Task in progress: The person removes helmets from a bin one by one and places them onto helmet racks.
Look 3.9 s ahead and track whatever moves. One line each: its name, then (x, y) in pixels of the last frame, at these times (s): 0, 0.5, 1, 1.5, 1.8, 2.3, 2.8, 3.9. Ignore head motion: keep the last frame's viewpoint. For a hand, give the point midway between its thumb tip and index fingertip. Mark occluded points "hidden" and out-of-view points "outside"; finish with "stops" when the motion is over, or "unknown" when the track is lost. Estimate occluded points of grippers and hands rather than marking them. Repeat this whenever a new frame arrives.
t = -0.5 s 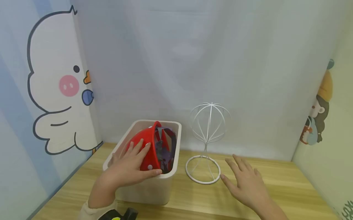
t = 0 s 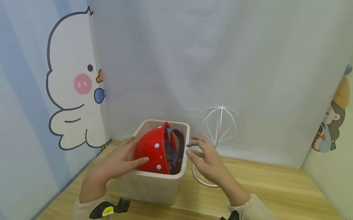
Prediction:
red hard hat: (157, 150) (154, 151) (155, 151) (156, 141) (166, 136) (176, 131) (198, 121) (233, 119)
left hand: (146, 145) (141, 151) (140, 152) (142, 149) (145, 152) (146, 154) (147, 154) (144, 153)
right hand: (184, 147) (156, 128) (150, 134) (167, 122) (190, 124) (206, 123) (232, 121) (261, 122)

